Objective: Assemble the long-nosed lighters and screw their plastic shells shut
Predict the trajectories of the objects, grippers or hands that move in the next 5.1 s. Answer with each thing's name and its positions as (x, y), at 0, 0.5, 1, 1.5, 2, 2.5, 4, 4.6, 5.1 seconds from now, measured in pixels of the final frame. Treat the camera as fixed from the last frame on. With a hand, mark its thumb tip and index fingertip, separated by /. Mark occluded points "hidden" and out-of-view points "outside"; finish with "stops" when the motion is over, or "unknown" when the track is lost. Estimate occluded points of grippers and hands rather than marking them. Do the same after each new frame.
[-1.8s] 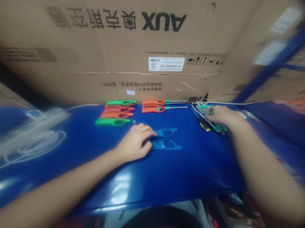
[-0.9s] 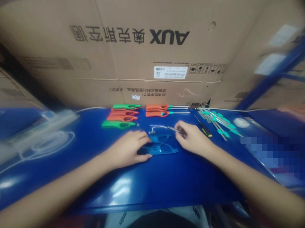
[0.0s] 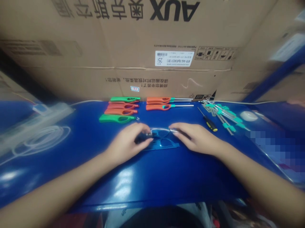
metal lighter nozzle tube with green tip and wire: (177, 132) (178, 133) (184, 141) (185, 143) (186, 143) (185, 143) (184, 147) stops
left hand: (150, 139)/(149, 134) (149, 139)/(151, 134) (154, 143)/(158, 140) (155, 145)/(160, 142) (156, 145)/(160, 142) (157, 146)/(160, 143) (156, 144)/(160, 142) (157, 145)/(161, 144) (156, 147)/(159, 145)
right hand: (176, 135)/(169, 129) (178, 136)/(173, 133) (180, 144)/(178, 144) (183, 144)/(182, 147) (181, 145)/(182, 148) (176, 145)/(181, 145) (182, 149)/(186, 154) (177, 148)/(182, 149) (170, 152)/(167, 151)

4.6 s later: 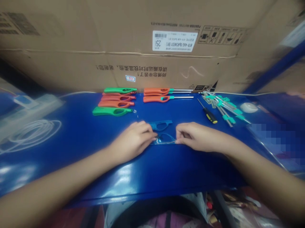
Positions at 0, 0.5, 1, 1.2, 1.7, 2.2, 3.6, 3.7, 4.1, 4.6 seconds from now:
metal lighter nozzle tube with green tip and wire: (183, 139) (185, 139) (187, 140) (187, 140) (187, 139) (187, 139) (189, 138) (189, 138) (185, 140) (186, 141)
left hand: (155, 139)/(159, 137) (154, 140)/(157, 138) (154, 142)/(155, 141) (153, 142)/(155, 141) (155, 147)/(158, 142) (155, 148)/(159, 142) (157, 147)/(162, 136) (157, 147)/(162, 137) (156, 146)/(161, 145) (156, 145)/(162, 144)
right hand: (176, 141)/(181, 142) (168, 145)/(166, 145) (168, 144)/(166, 143) (169, 143)/(168, 143) (171, 142)/(171, 141) (172, 142)/(174, 143) (168, 138)/(168, 142) (168, 140)/(167, 144) (173, 142)/(172, 145) (175, 143)/(173, 148)

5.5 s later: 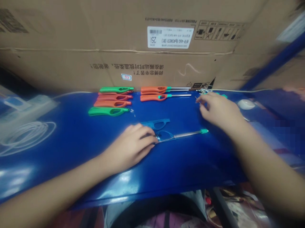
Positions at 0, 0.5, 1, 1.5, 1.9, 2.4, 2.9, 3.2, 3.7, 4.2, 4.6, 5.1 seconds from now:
blue plastic lighter shell half: (162, 137) (162, 137) (161, 137) (160, 137) (161, 136) (159, 138) (159, 140) (158, 141) (158, 142) (159, 142) (158, 142) (162, 137)
small green plastic trigger: hidden hidden (221, 97) (182, 121) (179, 124) (164, 135) (161, 137) stops
left hand: (153, 145)/(158, 143) (151, 145)/(158, 146) (149, 146)/(155, 147) (152, 140)/(155, 138) (155, 143)/(158, 133) (155, 144)/(158, 135) (155, 145)/(158, 138) (156, 146)/(157, 138) (156, 146)/(157, 137) (155, 145)/(158, 138) (155, 145)/(159, 139) (153, 147)/(166, 141)
right hand: (202, 105)/(197, 103) (212, 107)/(216, 99) (216, 104)/(216, 99) (176, 125)/(185, 123) (181, 127)/(183, 126) (171, 137)/(170, 140) (169, 139)/(169, 142) (169, 140)/(170, 144) (169, 142)/(169, 144) (170, 144)/(168, 144) (167, 146)/(164, 146) (175, 120)/(175, 122)

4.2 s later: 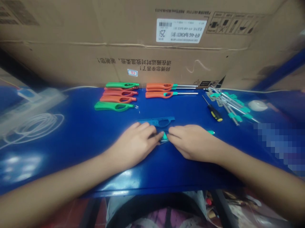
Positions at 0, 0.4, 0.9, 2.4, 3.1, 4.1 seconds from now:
small silver igniter with wire: hidden hidden hidden hidden (209, 98) (204, 89)
left hand: (159, 143)/(163, 135) (159, 143)/(163, 136) (157, 145)/(170, 139) (153, 142)/(162, 136) (153, 142)/(162, 136) (156, 139)/(163, 130)
right hand: (174, 142)/(172, 143) (171, 144)/(168, 144) (181, 119)/(181, 120) (210, 100)/(212, 100) (212, 102)/(205, 99) (203, 95)/(205, 94)

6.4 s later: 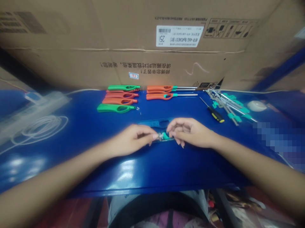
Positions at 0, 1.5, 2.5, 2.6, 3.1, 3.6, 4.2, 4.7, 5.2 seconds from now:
left hand: (159, 137)/(158, 144) (158, 140)/(160, 144) (161, 138)/(161, 145) (160, 138)/(160, 146) (161, 138)/(161, 145) (161, 140)/(163, 138) (163, 140)/(162, 145) (163, 139)/(162, 144) (163, 139)/(163, 143)
right hand: (169, 137)/(168, 133) (168, 138)/(168, 142) (166, 135)/(169, 139) (166, 136)/(169, 138) (166, 136)/(169, 138) (165, 133)/(169, 134) (165, 133)/(169, 135) (165, 130)/(169, 133) (166, 130)/(170, 134)

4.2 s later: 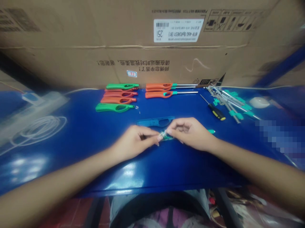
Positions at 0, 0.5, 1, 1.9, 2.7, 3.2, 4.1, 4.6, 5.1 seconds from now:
small silver igniter with wire: (162, 135) (162, 134) (162, 133) (162, 132) (163, 131) (162, 133) (162, 132) (161, 132) (156, 136)
left hand: (162, 139)/(161, 145) (163, 138)/(162, 143) (162, 138)/(162, 142) (162, 137)/(161, 142) (162, 136)/(161, 141) (162, 137)/(161, 142) (162, 136)/(162, 140) (161, 137)/(162, 136) (153, 140)/(155, 139)
right hand: (164, 133)/(168, 134) (164, 129)/(168, 132) (165, 129)/(169, 132) (165, 128)/(168, 132) (165, 128)/(169, 129) (164, 130)/(168, 132) (165, 129)/(168, 130) (165, 129)/(168, 131) (168, 127)/(166, 127)

